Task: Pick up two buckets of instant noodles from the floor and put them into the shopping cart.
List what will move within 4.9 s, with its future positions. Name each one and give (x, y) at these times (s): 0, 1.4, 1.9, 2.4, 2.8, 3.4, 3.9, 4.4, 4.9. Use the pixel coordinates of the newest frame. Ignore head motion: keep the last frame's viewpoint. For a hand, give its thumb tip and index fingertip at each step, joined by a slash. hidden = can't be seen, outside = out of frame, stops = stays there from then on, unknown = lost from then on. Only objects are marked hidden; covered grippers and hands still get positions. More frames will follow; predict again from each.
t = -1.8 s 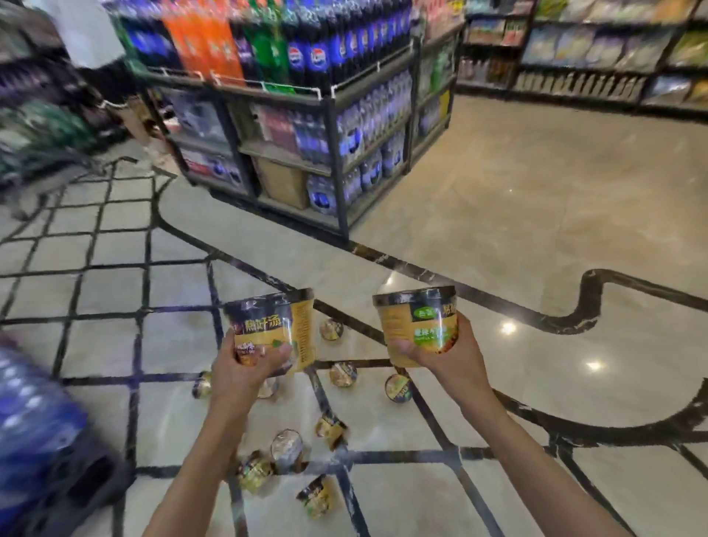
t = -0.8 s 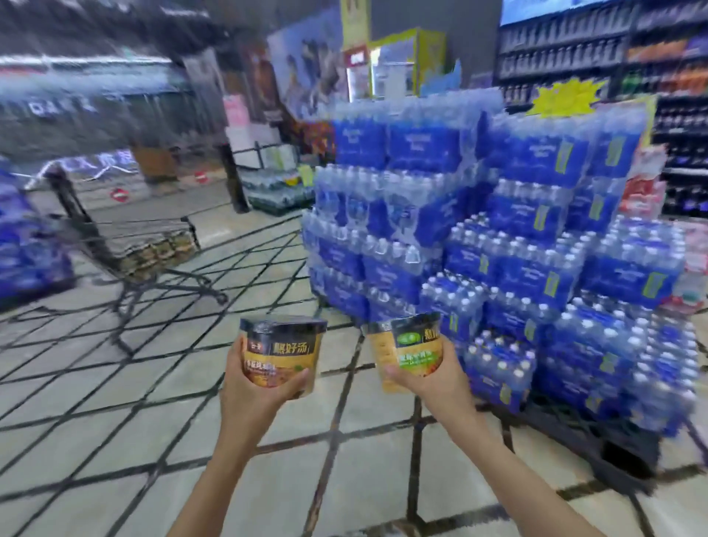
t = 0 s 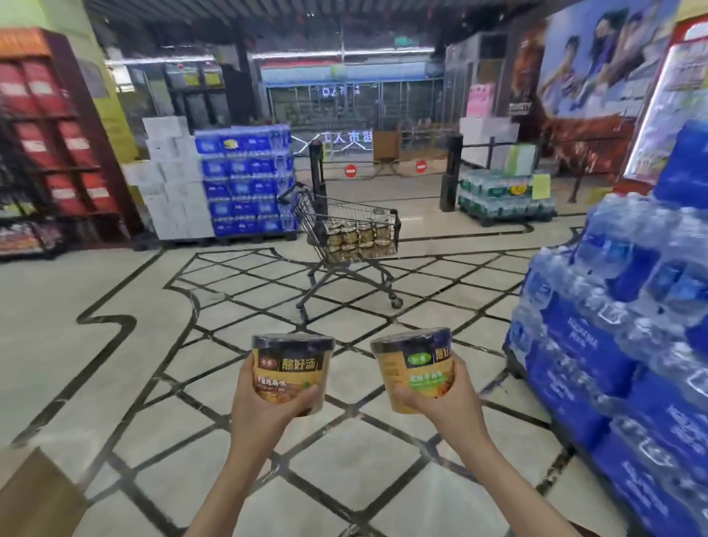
yellow noodle bucket with brown label: (292, 373) (331, 184) (328, 181) (329, 199) (329, 218) (329, 233) (330, 236) (330, 238) (330, 225)
yellow noodle bucket with green label: (415, 369) (362, 188) (354, 184) (344, 197) (344, 210) (346, 231) stops
left hand: (320, 395)/(275, 350) (339, 189)/(326, 193) (332, 183)/(323, 188) (332, 200)/(327, 207) (329, 219)/(327, 224) (329, 234)/(327, 237) (329, 239)/(325, 237) (329, 242)/(325, 237) (332, 216)/(331, 212)
right hand: (393, 393)/(432, 347) (356, 192)/(366, 195) (350, 184)/(360, 191) (342, 197)/(348, 206) (343, 211)/(349, 217) (346, 234)/(348, 237) (349, 239)/(350, 235) (347, 239)/(350, 235) (351, 216)/(350, 213)

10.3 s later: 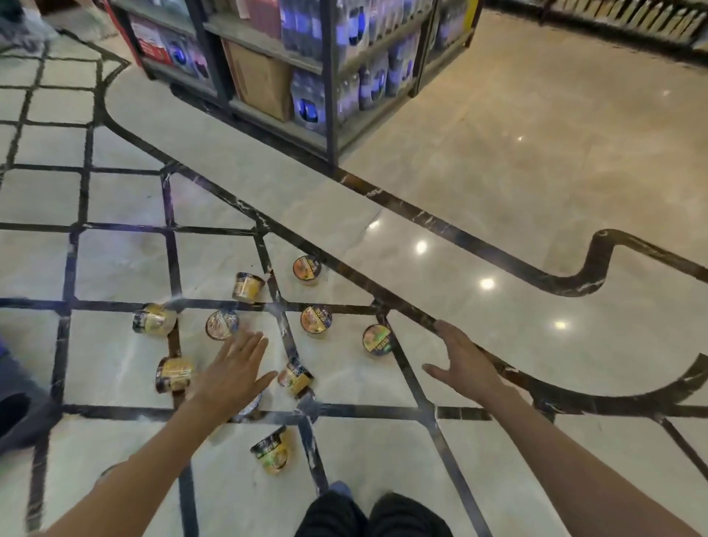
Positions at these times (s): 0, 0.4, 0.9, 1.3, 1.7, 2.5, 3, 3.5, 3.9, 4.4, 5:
yellow noodle bucket with dark lid: (295, 378) (295, 378) (299, 370) (298, 362) (280, 307) outside hidden hidden hidden hidden hidden
yellow noodle bucket with green label: (377, 341) (377, 341) (377, 341) (378, 332) (368, 287) (121, 232) hidden hidden hidden hidden hidden
left hand: (280, 363)/(252, 361) (311, 383)/(285, 353) (309, 389)/(284, 360) (310, 374)/(286, 356) (302, 310)/(268, 299) outside unknown
right hand: (421, 364)/(438, 320) (383, 367)/(400, 336) (366, 357)/(387, 338) (366, 349)/(385, 331) (361, 301)/(367, 284) (81, 264)/(119, 202) unknown

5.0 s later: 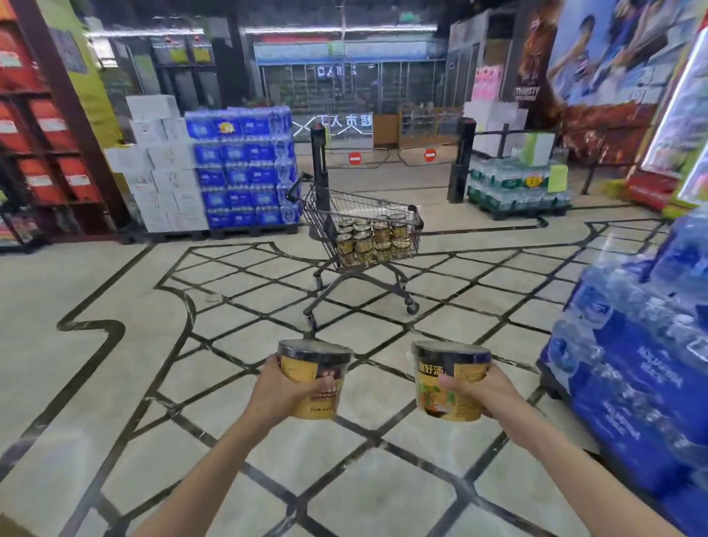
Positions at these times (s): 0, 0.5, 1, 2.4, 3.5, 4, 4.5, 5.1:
yellow noodle bucket with dark lid: (313, 379) (355, 240) (364, 200) (382, 217) (383, 228) (383, 227) (382, 226) (381, 201)
yellow noodle bucket with green label: (451, 380) (417, 223) (404, 194) (400, 212) (399, 220) (398, 220) (398, 218) (397, 200)
left hand: (338, 384)/(303, 356) (361, 250)/(346, 251) (367, 212)/(357, 211) (384, 221)/(378, 223) (382, 235)/(381, 226) (384, 233)/(379, 226) (382, 234)/(379, 225) (390, 187)/(393, 181)
right hand: (434, 381)/(445, 359) (415, 238)/(419, 240) (404, 206)/(410, 214) (400, 220)/(404, 223) (404, 228)/(402, 223) (403, 229)/(403, 223) (404, 227)/(403, 221) (410, 190)/(409, 185)

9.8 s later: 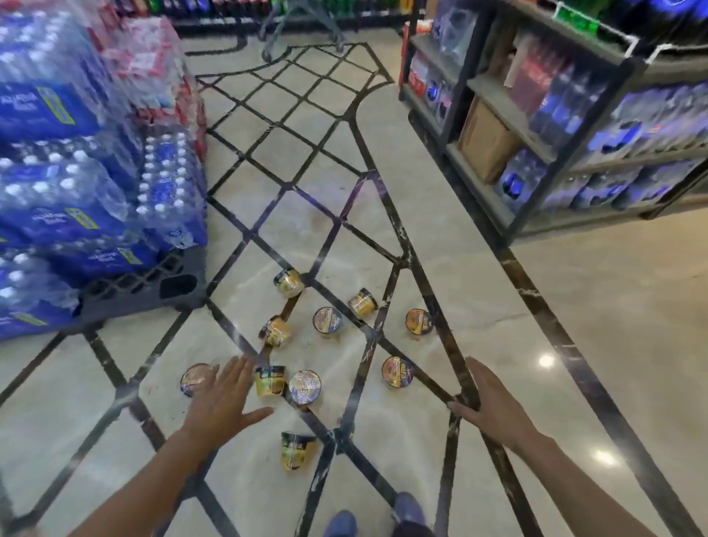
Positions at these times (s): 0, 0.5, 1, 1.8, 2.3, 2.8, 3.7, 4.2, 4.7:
yellow noodle bucket with dark lid: (304, 387) (304, 387) (305, 389) (314, 367) (168, 339) hidden hidden hidden hidden
yellow noodle bucket with red and navy lid: (397, 372) (397, 372) (397, 375) (394, 351) (307, 279) hidden hidden hidden hidden
left hand: (274, 393)/(240, 388) (315, 417)/(280, 394) (319, 412)/(292, 389) (327, 370)/(307, 360) (183, 332)/(153, 328) unknown
right hand: (445, 402)/(465, 358) (403, 401)/(426, 374) (385, 394)/(408, 374) (381, 362)/(402, 342) (294, 302)/(309, 263) unknown

